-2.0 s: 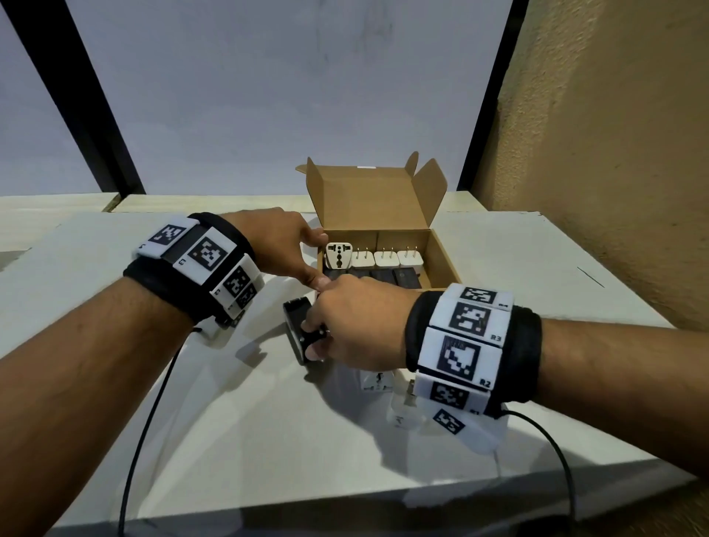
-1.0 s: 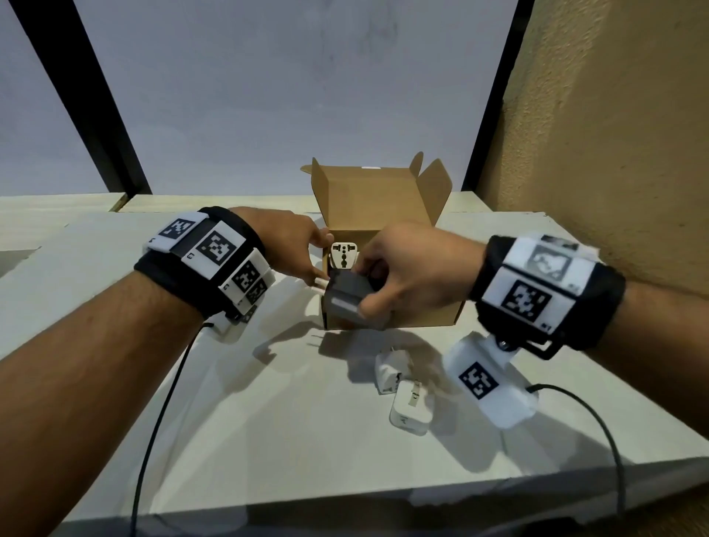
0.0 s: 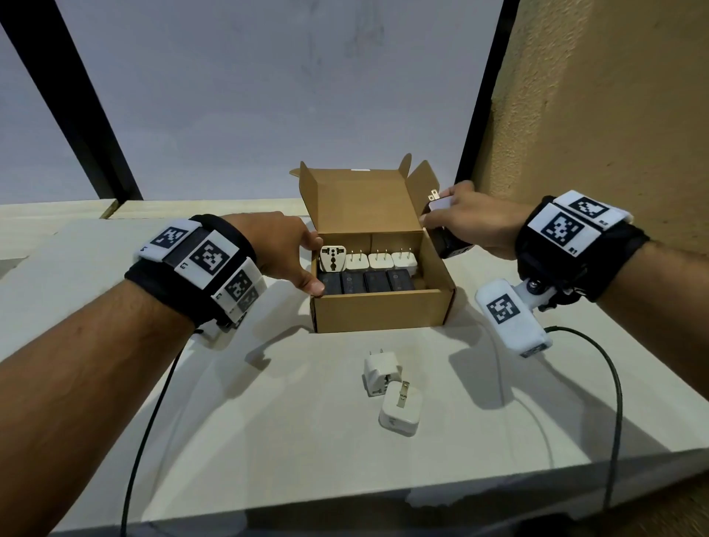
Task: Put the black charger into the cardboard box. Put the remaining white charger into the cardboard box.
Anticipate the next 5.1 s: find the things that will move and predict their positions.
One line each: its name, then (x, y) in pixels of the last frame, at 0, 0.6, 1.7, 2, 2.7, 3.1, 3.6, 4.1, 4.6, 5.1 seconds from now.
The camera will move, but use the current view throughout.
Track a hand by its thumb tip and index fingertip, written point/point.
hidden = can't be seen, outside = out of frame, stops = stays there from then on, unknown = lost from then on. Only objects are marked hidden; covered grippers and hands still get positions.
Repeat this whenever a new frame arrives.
black charger: (446, 227) (409, 239) (418, 276) (417, 278) (424, 279) stops
white plug adapter: (401, 407) (401, 407) (401, 407) (401, 407) (401, 407) (401, 407) (399, 409) (405, 415) (411, 287) (377, 229)
right hand: (416, 218)/(441, 199) (397, 245)/(408, 206) (393, 260)/(413, 245) (395, 261)/(415, 255) (427, 257)/(405, 270) (426, 261)/(407, 261) (379, 399)/(383, 376) (401, 437)/(390, 412) (402, 282)/(371, 274) (367, 243)/(354, 212)

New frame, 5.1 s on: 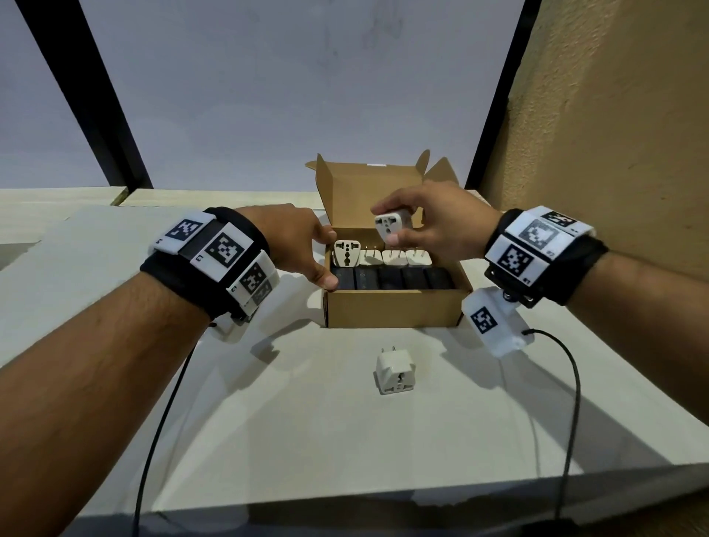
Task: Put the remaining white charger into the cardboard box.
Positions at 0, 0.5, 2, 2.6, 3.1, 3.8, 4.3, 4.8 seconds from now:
white plug adapter: (392, 225) (381, 234) (373, 254) stops
white plug adapter: (394, 371) (394, 371) (394, 371) (402, 347) (419, 234) (399, 253) stops
left hand: (342, 283)/(335, 234) (344, 284)/(335, 236) (345, 287)/(334, 233) (343, 288)/(333, 234) (343, 287)/(333, 233) (340, 284)/(335, 233) (338, 265)/(328, 224) (330, 159)/(321, 188)
right hand: (383, 239)/(371, 206) (378, 242)/(371, 215) (383, 262)/(377, 242) (389, 370)/(369, 355) (411, 228)/(411, 219) (395, 240)/(400, 244) (417, 203)/(425, 204) (449, 149)/(444, 183)

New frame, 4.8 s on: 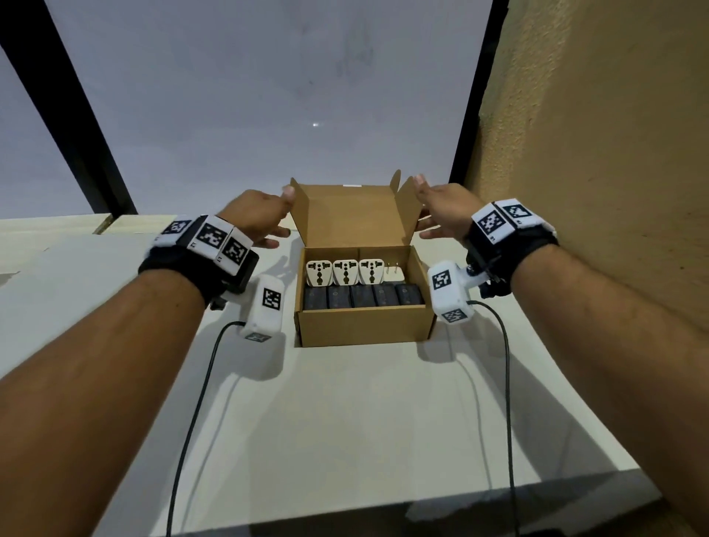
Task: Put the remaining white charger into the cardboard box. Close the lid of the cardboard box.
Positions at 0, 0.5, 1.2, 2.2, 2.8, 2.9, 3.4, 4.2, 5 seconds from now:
cardboard box with lid: (358, 258) (363, 235) (365, 258) (364, 303) stops
left hand: (298, 185)/(294, 212) (290, 254)/(309, 214) (255, 276)/(302, 238) (331, 318)/(296, 290) (315, 332)/(316, 291) (316, 325)/(321, 299) (314, 327)/(315, 295) (319, 333)/(286, 321) (313, 351)/(287, 319)
right hand: (411, 172)/(412, 202) (444, 165)/(417, 187) (485, 228)/(426, 220) (399, 300)/(421, 296) (400, 302)/(422, 291) (400, 301)/(421, 289) (407, 300)/(426, 296) (418, 309)/(429, 289) (421, 323)/(429, 295)

